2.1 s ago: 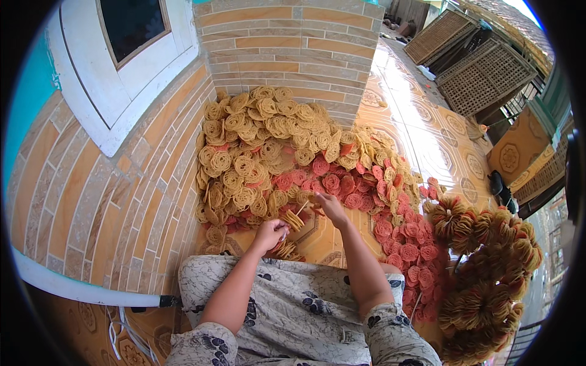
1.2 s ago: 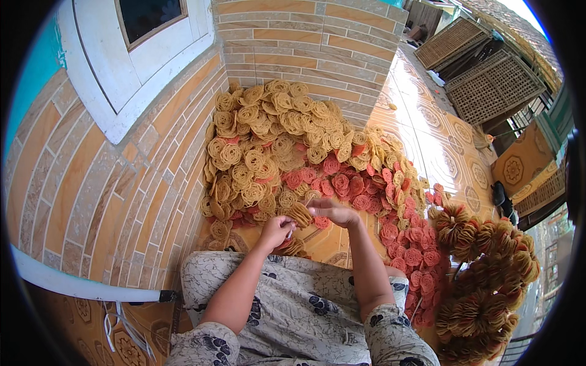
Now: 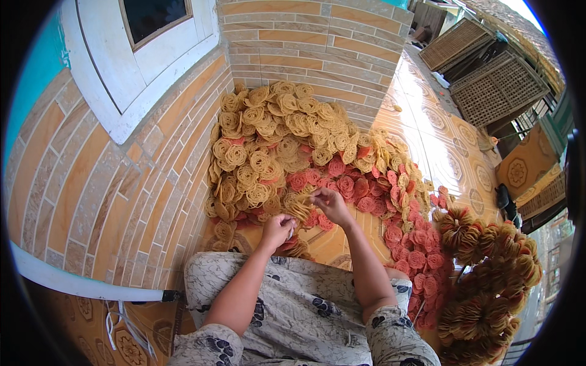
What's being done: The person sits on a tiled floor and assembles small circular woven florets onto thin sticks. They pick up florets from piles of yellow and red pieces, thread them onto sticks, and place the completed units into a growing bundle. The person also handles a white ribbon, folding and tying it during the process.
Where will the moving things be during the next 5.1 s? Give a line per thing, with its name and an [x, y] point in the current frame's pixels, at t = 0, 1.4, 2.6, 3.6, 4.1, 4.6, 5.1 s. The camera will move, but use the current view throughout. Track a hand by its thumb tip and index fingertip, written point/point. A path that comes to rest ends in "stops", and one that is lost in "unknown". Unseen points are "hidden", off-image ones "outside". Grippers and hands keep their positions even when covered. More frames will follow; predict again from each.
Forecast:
thin stick with ribbon and threaded florets: [295, 227] [292, 230] [302, 241] [302, 230] stops
red woven floret: hidden hidden hidden [330, 184] [322, 183] [314, 210] hidden
left hand: [294, 220]/[294, 221] [287, 226]/[287, 226] [313, 232]/[312, 229] [309, 218]/[308, 217] stops
right hand: [312, 197]/[312, 198] [312, 197]/[315, 194] [316, 220]/[328, 219] [336, 185]/[338, 185] [331, 186]/[333, 184] stops

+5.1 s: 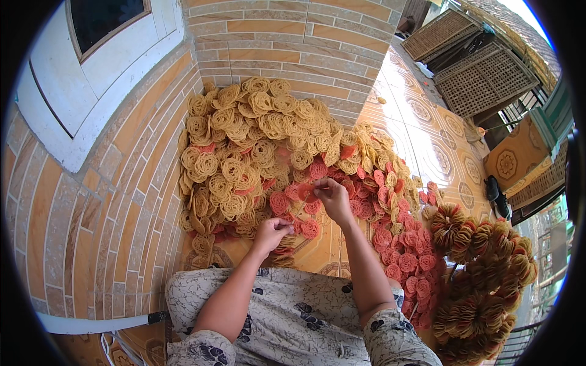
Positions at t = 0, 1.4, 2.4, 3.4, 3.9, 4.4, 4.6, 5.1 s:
thin stick with ribbon and threaded florets: [287, 240] [285, 239] [292, 283] [286, 247] stops
yellow woven floret: hidden hidden hidden [297, 193] [291, 219] hidden hidden hidden
left hand: [292, 226]/[291, 226] [286, 221]/[286, 221] [300, 297]/[302, 293] [282, 226]/[283, 226] [290, 224]/[289, 224] [287, 221]/[288, 220] [287, 221]/[288, 222] [289, 225]/[289, 226]
right hand: [316, 191]/[315, 186] [298, 188]/[294, 184] [267, 260]/[254, 246] [309, 189]/[307, 190] [319, 209]/[326, 201] [306, 211]/[314, 207] [303, 222]/[314, 206] [319, 195]/[320, 195]

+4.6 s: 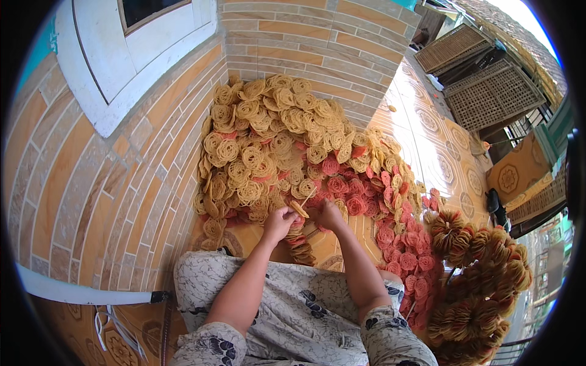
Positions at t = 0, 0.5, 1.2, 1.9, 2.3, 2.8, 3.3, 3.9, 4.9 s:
yellow woven floret: hidden [324, 187] [308, 207] hidden hidden hidden hidden hidden hidden
yellow woven floret: hidden hidden hidden [328, 192] [316, 189] hidden hidden hidden hidden
left hand: [297, 213]/[298, 214] [299, 216]/[299, 218] [300, 215]/[299, 216] [302, 217]/[300, 218] [300, 215]/[300, 216] [300, 215]/[300, 216] [298, 214]/[298, 215] [290, 211]/[290, 212] [286, 211]/[285, 213]
right hand: [311, 216]/[323, 201] [329, 189]/[331, 190] [315, 210]/[315, 204] [333, 193]/[331, 187] [321, 193]/[317, 181] [327, 184]/[321, 183] [321, 186]/[321, 182] [314, 192]/[317, 185] [318, 182]/[318, 184]

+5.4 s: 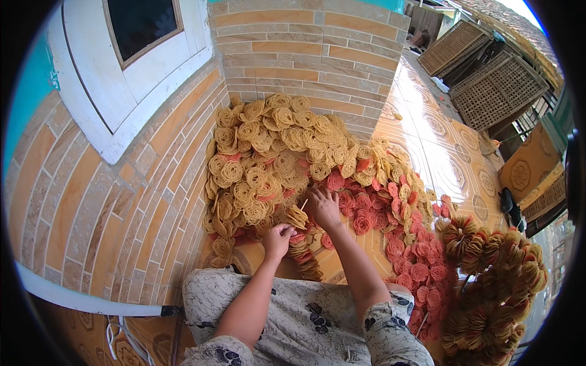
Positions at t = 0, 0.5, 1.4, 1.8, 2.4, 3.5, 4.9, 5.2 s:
thin stick with ribbon and threaded florets: [299, 247] [299, 248] [306, 246] [306, 248] [309, 248] [310, 248] [335, 248] [334, 246]
red woven floret: [328, 241] [328, 241] [328, 241] [332, 235] [332, 211] [327, 219] hidden hidden
left hand: [292, 226]/[292, 227] [292, 229]/[292, 229] [304, 229]/[304, 229] [305, 232]/[305, 233] [308, 233]/[307, 235] [312, 234]/[311, 236] [299, 312]/[291, 313] [284, 295]/[286, 292]
right hand: [315, 202]/[312, 191] [318, 204]/[317, 197] [339, 206]/[335, 196] [330, 234]/[336, 229] [338, 208]/[340, 205] [357, 213]/[361, 211] [397, 203]/[400, 201] [392, 203]/[394, 201]

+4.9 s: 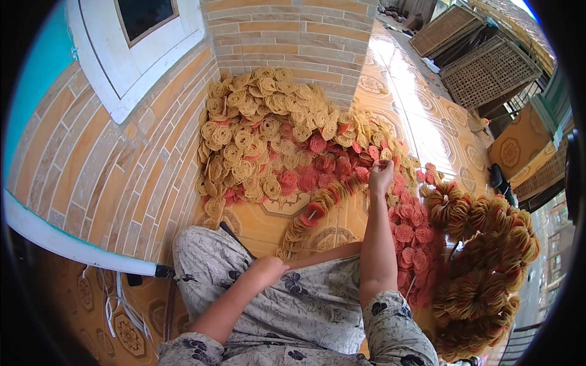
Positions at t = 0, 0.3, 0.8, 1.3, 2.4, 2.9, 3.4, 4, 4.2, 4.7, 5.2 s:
thin stick with ribbon and threaded florets: [319, 206] [319, 205] [320, 203] [322, 203] [323, 198] [324, 196] [310, 188] [306, 186] [298, 204] [279, 218] [292, 218]
left hand: [285, 269]/[278, 272] [272, 256]/[275, 254] [287, 253]/[287, 242] [296, 249]/[305, 240] [290, 229]/[283, 227] [282, 217]/[280, 218] [228, 199]/[230, 195] [245, 191]/[248, 194] [263, 179]/[263, 184] [284, 203]/[285, 204] [297, 218]/[295, 217]
right hand: [378, 165]/[381, 163] [374, 165]/[376, 163] [372, 165]/[373, 163] [371, 165]/[374, 164] [370, 166]/[372, 164] [367, 169]/[369, 168] [377, 160]/[378, 164] [359, 157]/[359, 155] [344, 161]/[344, 160] [319, 203]/[322, 193] [404, 221]/[405, 221]

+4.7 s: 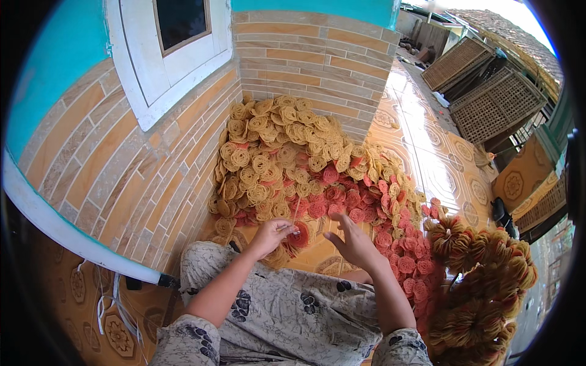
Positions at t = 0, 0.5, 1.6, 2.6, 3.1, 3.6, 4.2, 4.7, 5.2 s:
thin stick with ribbon and threaded florets: [289, 242] [300, 244] [311, 251] [303, 247] stops
left hand: [295, 229]/[296, 230] [306, 244]/[304, 243] [316, 246]/[314, 249] [307, 237]/[307, 237] stops
right hand: [330, 231]/[333, 222] [408, 252]/[408, 252] [264, 205]/[257, 189] [339, 205]/[335, 201] [336, 204]/[334, 200] [334, 204]/[331, 203] [340, 204]/[339, 203] [338, 205]/[338, 205] [344, 203]/[335, 200]

